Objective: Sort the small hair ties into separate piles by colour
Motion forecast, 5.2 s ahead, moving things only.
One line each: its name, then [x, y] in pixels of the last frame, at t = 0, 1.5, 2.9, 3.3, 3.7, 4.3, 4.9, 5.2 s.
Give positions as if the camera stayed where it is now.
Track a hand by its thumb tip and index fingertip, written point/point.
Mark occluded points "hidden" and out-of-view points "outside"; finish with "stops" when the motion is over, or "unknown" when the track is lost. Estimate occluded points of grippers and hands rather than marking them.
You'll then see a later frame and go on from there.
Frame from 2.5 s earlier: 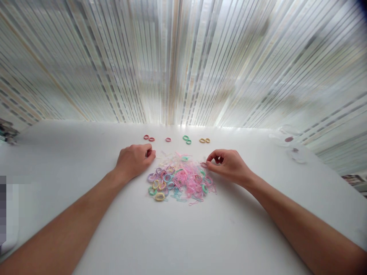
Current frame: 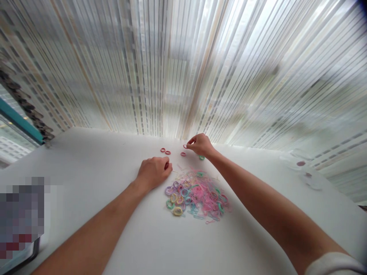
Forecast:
pink hair tie: [224, 199] [224, 199] [227, 200] [225, 191] [220, 185] [220, 183] stops
right hand: [185, 146]/[189, 147] [227, 150]/[225, 151] [231, 197]/[230, 200] [230, 190]/[229, 193] [224, 184]/[224, 186] [223, 184]/[221, 184] [222, 183]/[219, 183] [222, 182]/[219, 181]

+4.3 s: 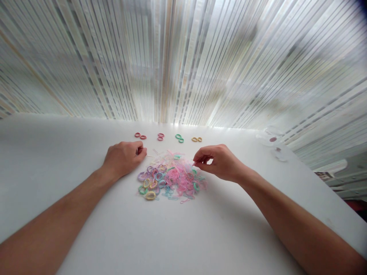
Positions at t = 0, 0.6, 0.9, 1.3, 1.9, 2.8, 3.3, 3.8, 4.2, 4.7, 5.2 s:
pink hair tie: [194, 164] [194, 165] [193, 162] [191, 156] [183, 152] [162, 146] [162, 146] [161, 144] stops
right hand: [197, 165]/[196, 165] [196, 164]/[193, 164] [195, 163]/[193, 162] [194, 160]/[193, 157] [183, 154]/[185, 150] [166, 141]/[165, 140] [162, 147]/[163, 145] [161, 144]/[162, 144] [161, 143]/[163, 143] [167, 133]/[169, 133] [203, 130]/[204, 135]

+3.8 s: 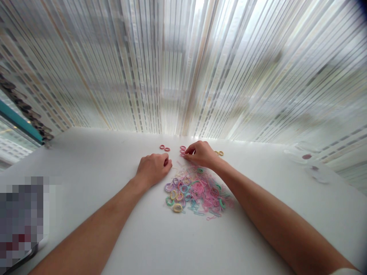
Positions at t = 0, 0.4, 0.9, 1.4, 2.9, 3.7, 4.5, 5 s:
green hair tie: [218, 187] [218, 187] [218, 187] [218, 187] [218, 187] [219, 186] [216, 178] [217, 174]
right hand: [184, 156]/[185, 155] [184, 155]/[185, 154] [191, 145]/[192, 145] [231, 145]/[230, 149] [224, 160]/[224, 166] [225, 186]/[229, 191] [222, 177]/[223, 181] [219, 175]/[218, 173]

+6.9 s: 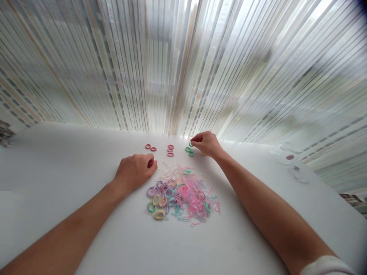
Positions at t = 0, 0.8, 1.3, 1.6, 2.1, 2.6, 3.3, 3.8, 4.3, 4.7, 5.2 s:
right hand: [193, 143]/[192, 142] [195, 141]/[193, 144] [196, 140]/[194, 143] [200, 132]/[199, 136] [219, 144]/[216, 147] [200, 163]/[200, 168] [199, 168]/[197, 170] [199, 168]/[197, 170] [198, 168]/[196, 170] [192, 170]/[189, 171] [190, 175]/[189, 176]

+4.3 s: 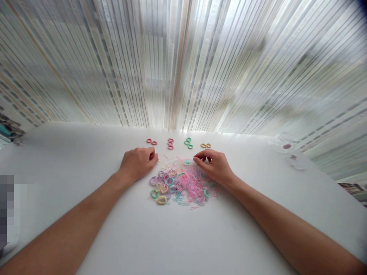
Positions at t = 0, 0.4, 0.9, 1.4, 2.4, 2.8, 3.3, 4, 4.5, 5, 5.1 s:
green hair tie: [188, 163] [188, 163] [187, 164] [187, 164] [189, 161] [190, 160] [194, 153] [189, 149] [186, 151] stops
right hand: [196, 159]/[194, 161] [191, 161]/[188, 162] [189, 165]/[188, 166] [190, 166]/[187, 166] [192, 160]/[190, 162] [191, 159]/[192, 161] [194, 153]/[198, 155] [191, 149]/[190, 150] [189, 149]/[189, 150] [191, 151]/[191, 152] [189, 152]/[189, 153]

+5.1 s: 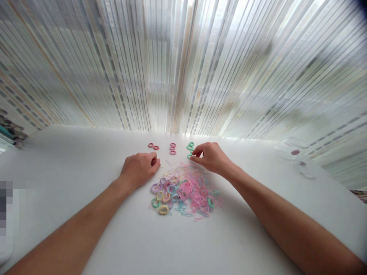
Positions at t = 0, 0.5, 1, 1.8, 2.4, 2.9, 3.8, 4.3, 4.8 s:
right hand: [192, 157]/[192, 158] [192, 158]/[193, 159] [191, 157]/[192, 159] [202, 147]/[204, 151] [203, 146]/[205, 151] [201, 150]/[203, 154] [220, 161]/[217, 165] [219, 162]/[216, 167] [217, 165]/[216, 170]

